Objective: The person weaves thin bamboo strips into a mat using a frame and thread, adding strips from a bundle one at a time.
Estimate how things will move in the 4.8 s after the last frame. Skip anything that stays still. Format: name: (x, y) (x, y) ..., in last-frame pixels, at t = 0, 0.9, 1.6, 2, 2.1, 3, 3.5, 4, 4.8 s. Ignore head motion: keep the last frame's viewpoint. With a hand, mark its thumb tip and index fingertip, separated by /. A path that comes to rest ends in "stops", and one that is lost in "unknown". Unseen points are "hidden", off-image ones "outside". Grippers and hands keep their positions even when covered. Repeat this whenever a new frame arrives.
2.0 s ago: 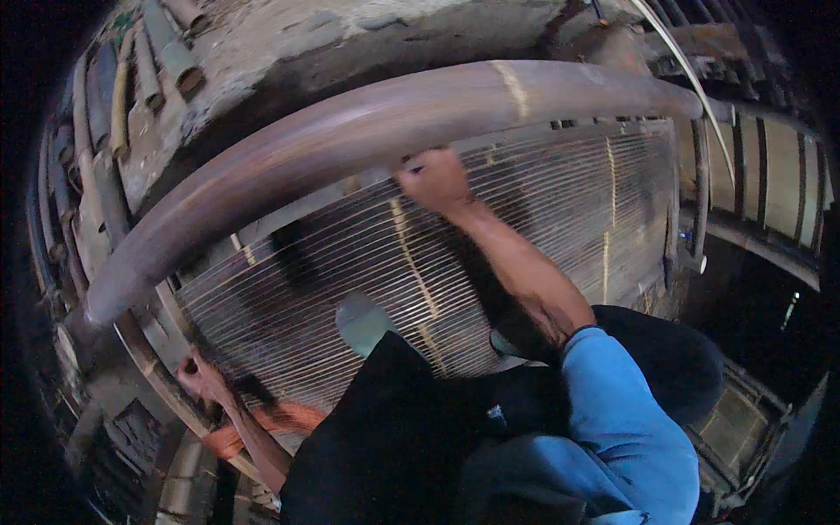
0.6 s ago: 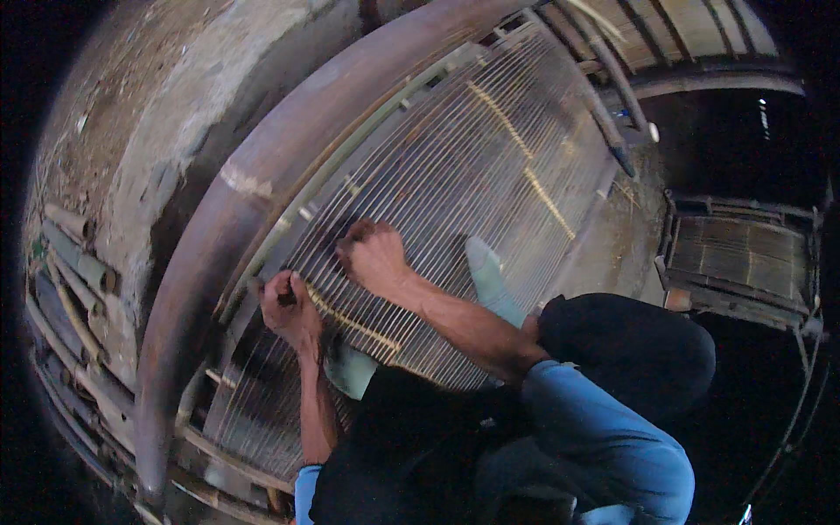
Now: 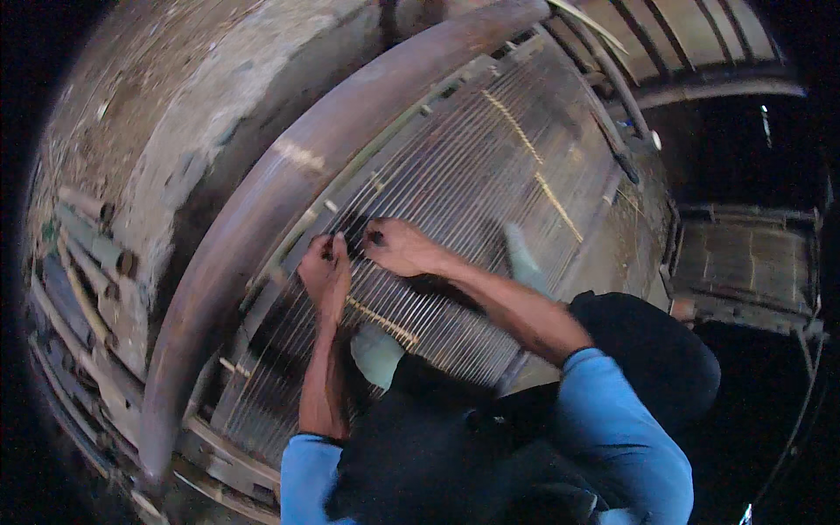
thin orange thread: (352, 249) (358, 220) (363, 238) (345, 271) (325, 302) (332, 227) (344, 224) (357, 221) (354, 258)
left hand: (343, 233)/(334, 240) (336, 249)/(331, 250) (362, 262)/(366, 271) (326, 333)/(329, 336) (300, 370)/(304, 370) (314, 243)/(300, 263) (319, 248)/(308, 248) (345, 229)/(326, 222) (383, 335)/(392, 353)
right hand: (368, 248)/(376, 247) (367, 178)/(375, 167) (361, 218)/(340, 213) (351, 241)/(348, 234) (360, 254)/(358, 246) (344, 202)/(340, 202) (347, 222)/(350, 223) (391, 190)/(391, 194) (362, 185)/(368, 176)

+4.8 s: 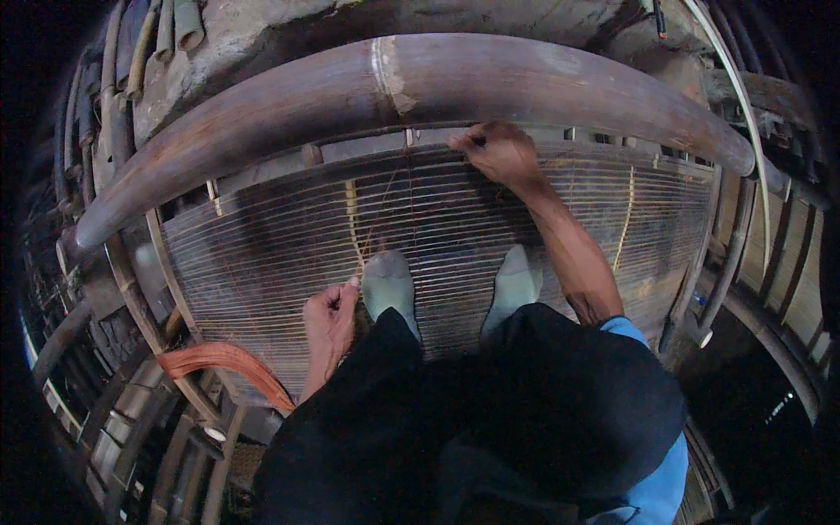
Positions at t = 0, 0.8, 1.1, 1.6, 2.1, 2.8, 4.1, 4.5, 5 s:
thin orange thread: (388, 197) (362, 247) (368, 227) (501, 181) stops
thin orange thread: hidden (576, 189) (576, 189) (576, 189) (576, 189) (574, 167) (526, 191) (571, 181) (544, 166)
left hand: (352, 284)/(347, 304) (325, 308)/(309, 339) (303, 296)/(302, 313) (433, 184)/(426, 164) (522, 142)/(510, 145) (532, 152)/(512, 153) (515, 143)/(501, 139) (507, 182)/(503, 164) (498, 176)/(497, 170)
right hand: (455, 141)/(467, 137) (365, 246)/(376, 223) (399, 217)/(404, 198) (587, 142)/(594, 140) (579, 141)/(589, 142) (585, 165)/(598, 149) (493, 276)/(484, 262) (559, 190)/(552, 169) (545, 170)/(545, 161)

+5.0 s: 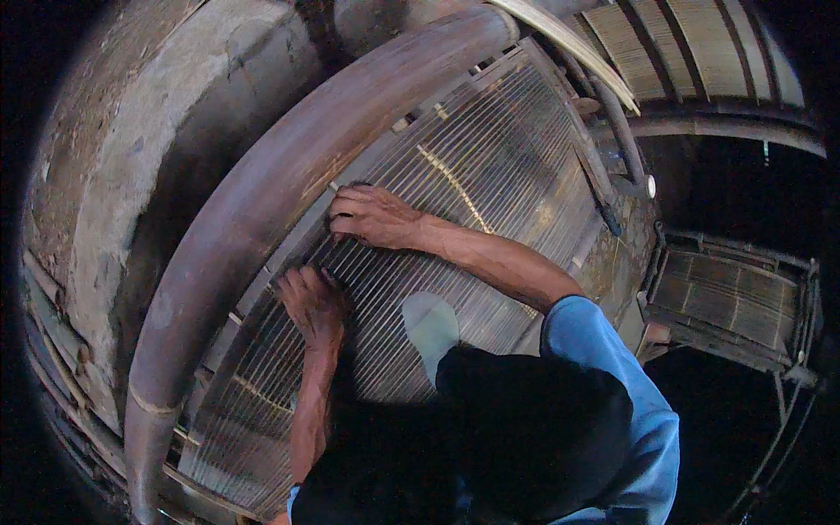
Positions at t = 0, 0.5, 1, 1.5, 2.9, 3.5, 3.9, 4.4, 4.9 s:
thin orange thread: (331, 249) (338, 251) (296, 273) (347, 192) (369, 232) (349, 260) (349, 272) (348, 298) (364, 237)
left hand: (322, 273)/(316, 271) (333, 278)/(322, 280) (205, 361)/(209, 361) (317, 238)/(314, 243) (361, 228)/(345, 188) (304, 355)/(321, 356) (360, 321)/(374, 341) (354, 341)/(363, 354) (307, 381)/(286, 350)
right hand: (352, 232)/(343, 227) (335, 242)/(329, 234) (373, 219)/(371, 203) (365, 172)/(368, 165) (488, 286)/(483, 280) (481, 132)/(441, 146) (348, 186)/(362, 169) (344, 253)/(340, 228) (374, 333)/(382, 306)

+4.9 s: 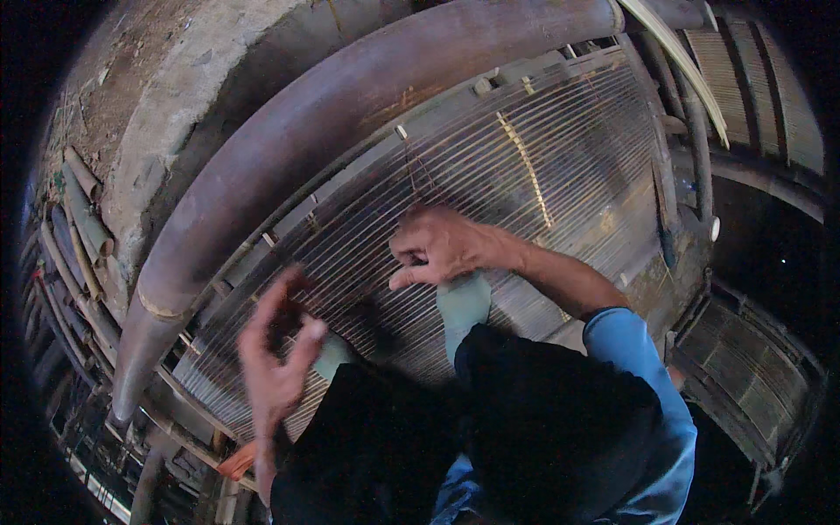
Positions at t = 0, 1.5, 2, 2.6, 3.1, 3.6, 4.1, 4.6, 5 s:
thin orange thread: hidden hidden hidden (579, 96) hidden hidden hidden hidden (560, 76)
left hand: (318, 317)/(305, 280) (194, 197)/(175, 187) (133, 229)/(125, 234) (129, 256)/(132, 259) (154, 208)/(154, 230) (491, 110)/(459, 93) (569, 178)/(553, 180) (562, 163)/(548, 158) (555, 169)/(549, 153)
right hand: (403, 286)/(418, 260) (592, 167)/(607, 153) (581, 63)/(589, 49) (585, 50)/(593, 52) (594, 52)/(602, 49) (564, 77)/(579, 59) (568, 89)/(568, 82) (575, 92)/(574, 91) (561, 95)/(563, 100)

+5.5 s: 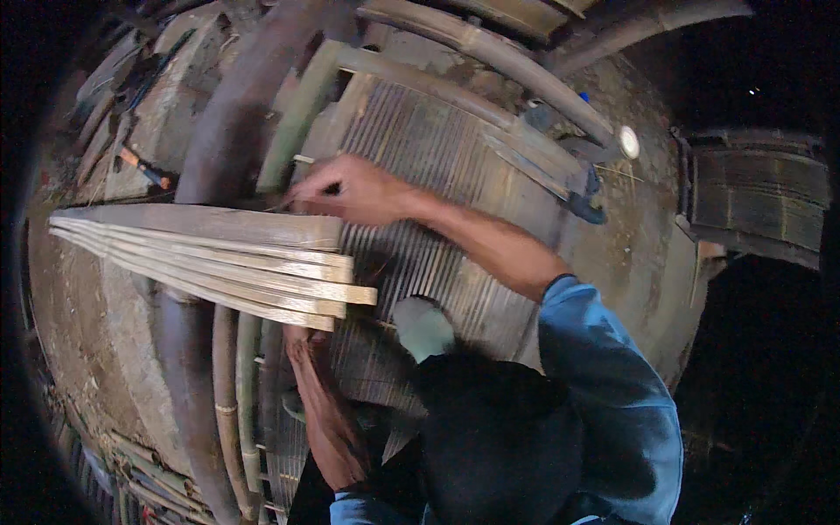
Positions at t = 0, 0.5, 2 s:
thin orange thread: (278, 206) (308, 173) (391, 142)
left hand: (325, 281)/(319, 273) (277, 279)/(272, 278) (299, 192)/(295, 183)
right hand: (309, 214)/(294, 202) (314, 132)/(323, 130) (537, 99)/(525, 112)

